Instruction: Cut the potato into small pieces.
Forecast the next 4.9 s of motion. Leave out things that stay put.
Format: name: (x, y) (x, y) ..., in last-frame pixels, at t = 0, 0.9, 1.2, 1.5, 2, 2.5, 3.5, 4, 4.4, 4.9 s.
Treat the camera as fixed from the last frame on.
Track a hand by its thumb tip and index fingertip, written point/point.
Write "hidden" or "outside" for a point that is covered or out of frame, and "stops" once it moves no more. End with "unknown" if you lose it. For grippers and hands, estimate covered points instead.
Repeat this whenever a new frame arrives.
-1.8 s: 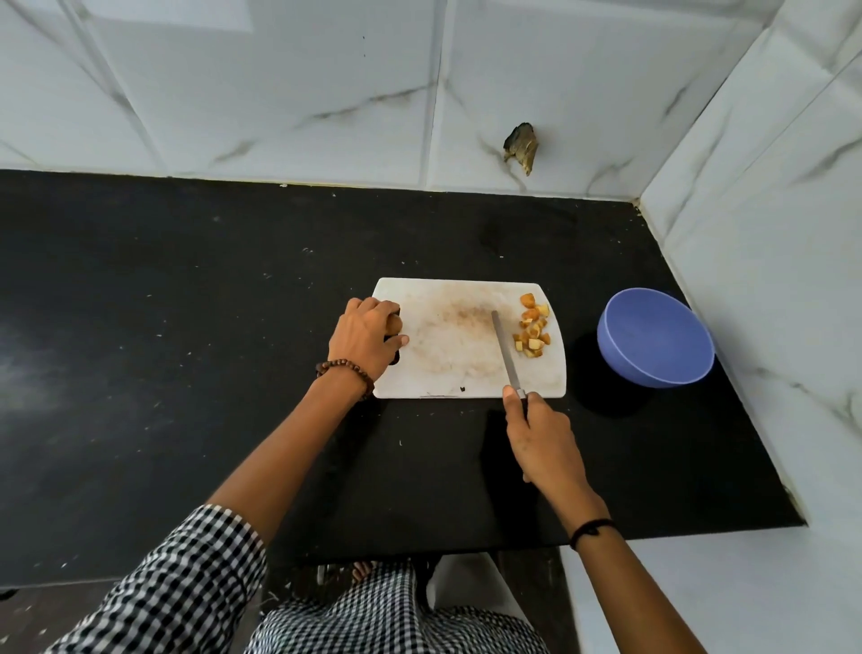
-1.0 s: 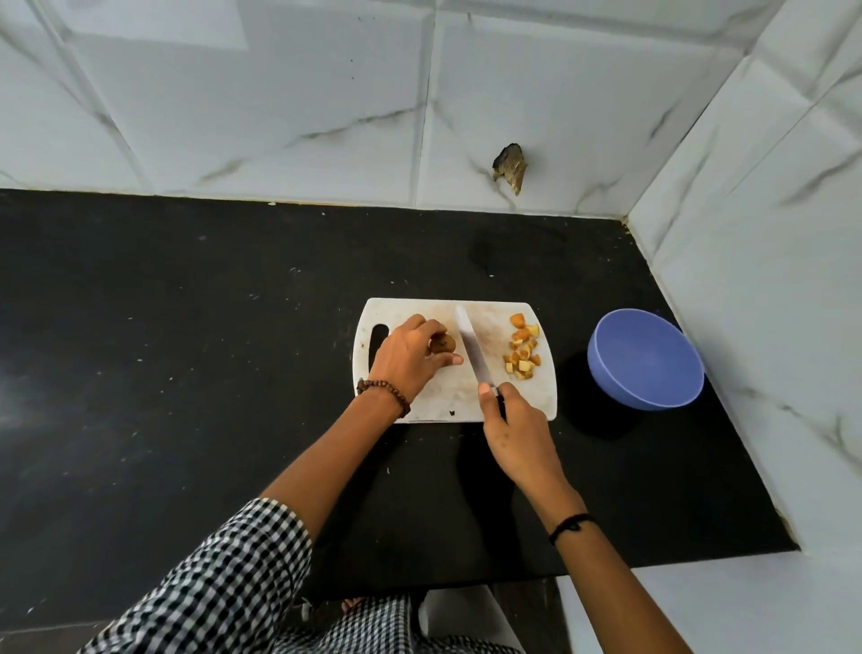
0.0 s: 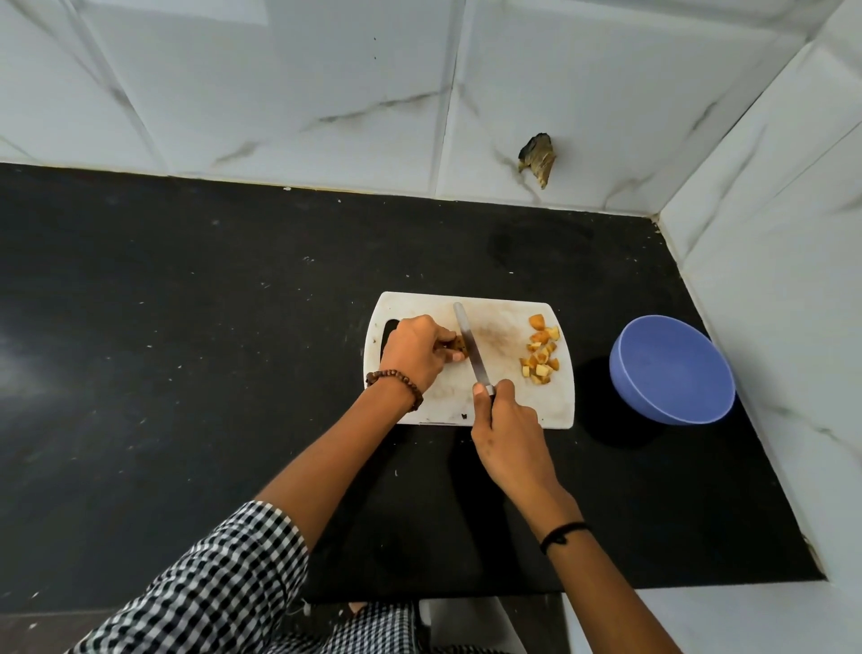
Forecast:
kitchen knife with black handle: (480, 368) (463, 351) (472, 389) (487, 425) (506, 378) (470, 310) (435, 291) (431, 284) (427, 283) (475, 316)
small brown potato: (457, 345) (456, 344) (457, 344) (457, 346) (446, 349) (444, 353) (415, 342) (411, 342) (411, 346) (455, 342)
rounded potato half: hidden hidden hidden hidden (467, 351) (465, 352) (450, 314) (438, 312) (429, 310) (429, 311)
left hand: (456, 348)/(457, 335) (450, 346)/(454, 337) (446, 343)/(449, 334) (445, 348)/(449, 338) (450, 359)/(446, 332) (450, 358)/(438, 339) (417, 341)/(407, 328) (413, 337)/(403, 328) (411, 341)/(402, 331) (462, 349)/(461, 334)
right hand: (474, 384)/(480, 399) (460, 382)/(464, 376) (469, 419)/(474, 416) (487, 452)/(495, 458) (485, 407)/(506, 419) (458, 360)/(478, 335) (445, 329)/(453, 301) (426, 320)/(445, 304) (414, 316)/(440, 296) (476, 333)/(485, 340)

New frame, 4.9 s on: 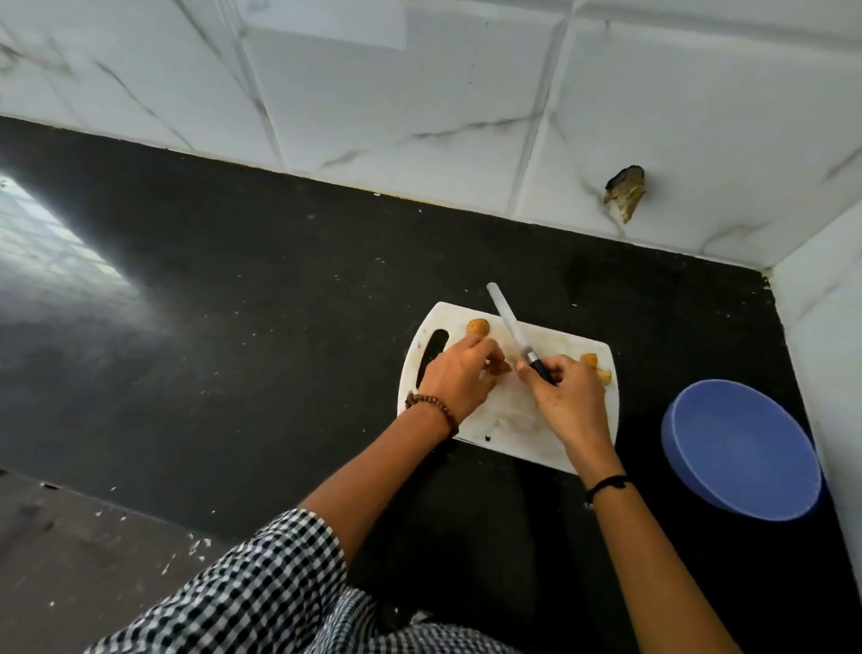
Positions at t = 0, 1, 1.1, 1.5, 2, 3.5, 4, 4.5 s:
kitchen knife with black handle: (521, 342) (532, 393) (531, 393) (525, 391) (526, 401) (541, 336) (525, 298) (556, 387)
small brown potato: (494, 364) (515, 381) (514, 381) (514, 380) (516, 380) (497, 390) (499, 389) (530, 386)
potato quarter wedge: hidden hidden hidden hidden hidden (520, 379) (503, 338) (503, 340)
left hand: (500, 373)/(502, 358) (506, 377)/(512, 373) (506, 377)/(512, 375) (506, 377)/(509, 371) (509, 379)/(511, 373) (502, 386)/(499, 375) (493, 393)/(499, 378) (532, 384)/(531, 377)
right hand: (518, 359)/(528, 369) (527, 404)/(531, 425) (524, 405)/(528, 427) (522, 404)/(530, 419) (522, 411)/(529, 426) (516, 383)/(545, 367) (506, 337)/(525, 328) (549, 399)/(545, 419)

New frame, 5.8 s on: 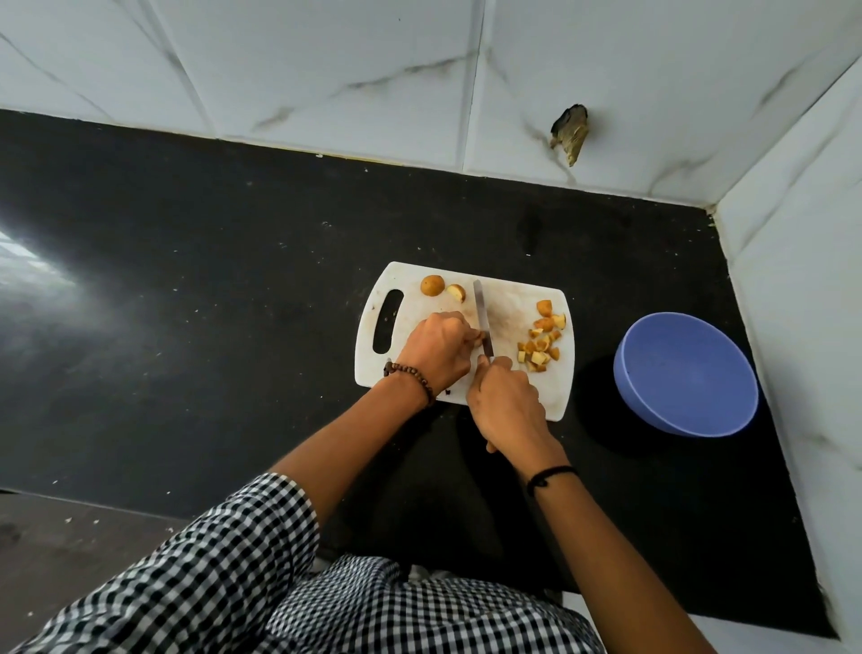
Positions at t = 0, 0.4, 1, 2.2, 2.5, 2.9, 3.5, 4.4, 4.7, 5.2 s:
kitchen knife with black handle: (488, 348) (492, 381) (524, 412) (505, 376) (497, 375) (488, 369) (501, 412) (520, 408) (505, 388) (497, 387)
right hand: (477, 354)/(487, 375) (484, 395)/(495, 413) (517, 423)/(520, 450) (501, 387)/(499, 422) (491, 383)/(496, 413) (480, 381)/(490, 401) (494, 435)/(505, 452) (513, 414)/(512, 449) (498, 396)/(501, 428) (491, 404)/(502, 422)

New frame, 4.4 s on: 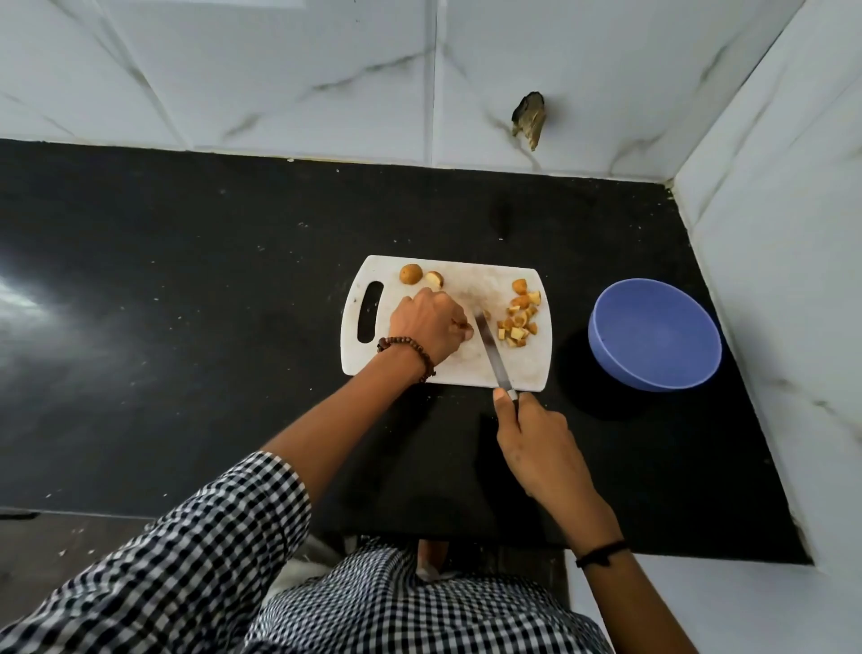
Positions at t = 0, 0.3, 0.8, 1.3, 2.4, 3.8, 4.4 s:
kitchen knife with black handle: (504, 379) (488, 362) (480, 363) (480, 359) (506, 364) (489, 347) (472, 360)
small brown potato: (465, 326) (461, 331) (465, 327) (465, 328) (453, 324) (451, 327) (444, 332)
left hand: (470, 325)/(464, 318) (460, 327)/(460, 320) (463, 325)/(453, 325) (465, 326)/(452, 323) (466, 345)/(460, 315) (454, 330)/(454, 317) (441, 333)/(444, 322)
right hand: (497, 385)/(499, 419) (482, 370)/(487, 401) (475, 379)/(488, 396) (475, 374)/(489, 391) (502, 378)/(508, 402) (482, 358)/(488, 392) (468, 371)/(474, 403)

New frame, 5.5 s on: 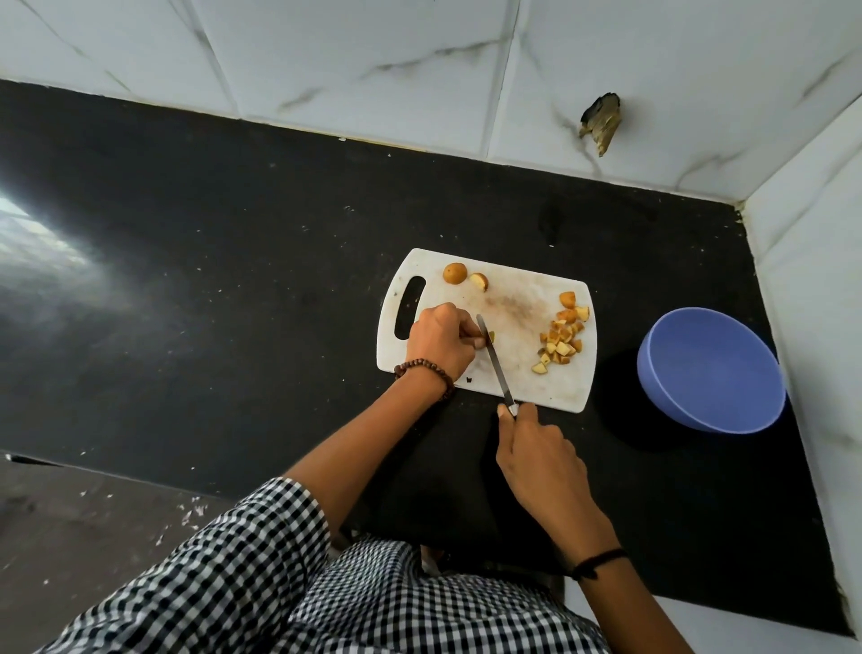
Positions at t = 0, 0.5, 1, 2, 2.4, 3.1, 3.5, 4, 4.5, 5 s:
kitchen knife with black handle: (504, 386) (530, 415) (526, 416) (530, 395) (521, 392) (540, 431) (537, 417) (554, 398) (536, 402) (540, 373)
small brown potato: (482, 337) (479, 337) (478, 340) (496, 347) (497, 345) (499, 347) (497, 347) (508, 351) hidden hidden
left hand: (477, 338)/(477, 333) (466, 337)/(476, 328) (474, 340)/(482, 331) (499, 346)/(495, 335) (497, 343)/(495, 335) (502, 344)/(497, 337) (493, 353)/(490, 340) (503, 349)/(505, 338) (466, 325)/(472, 309) (470, 277)/(488, 265)
right hand: (501, 409)/(512, 425) (527, 430)/(529, 458) (524, 430)/(524, 474) (527, 408)/(528, 438) (515, 410)/(523, 434) (538, 448)/(546, 471) (534, 434)/(537, 469) (548, 415)/(549, 449) (532, 419)/(536, 448) (534, 390)/(536, 418)

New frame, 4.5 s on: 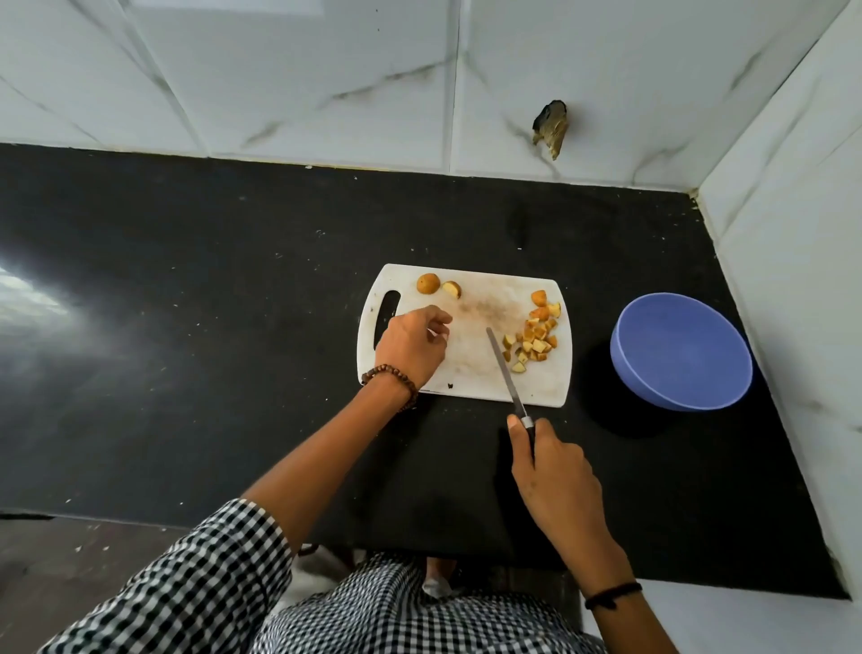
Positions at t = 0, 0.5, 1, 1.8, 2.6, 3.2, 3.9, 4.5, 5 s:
kitchen knife with black handle: (516, 399) (516, 370) (500, 367) (487, 367) (482, 361) (500, 406) (511, 401) (504, 384) (486, 377)
potato quarter wedge: (451, 289) (458, 292) (471, 329) (469, 339) (473, 342) (473, 342) (454, 345) stops
left hand: (441, 332)/(447, 315) (442, 285)/(458, 272) (473, 336)/(464, 310) (469, 331)/(466, 328) (469, 333)/(462, 333) (470, 336)/(466, 326) (449, 355)/(461, 339) (455, 347)/(455, 334) (449, 347)/(453, 336)
right hand: (513, 416)/(521, 444) (511, 387)/(518, 415) (492, 380)/(499, 404) (477, 379)/(488, 407) (474, 373)/(488, 395) (499, 424)/(509, 447) (506, 413)/(510, 447) (501, 399)/(515, 422) (480, 389)/(491, 415)

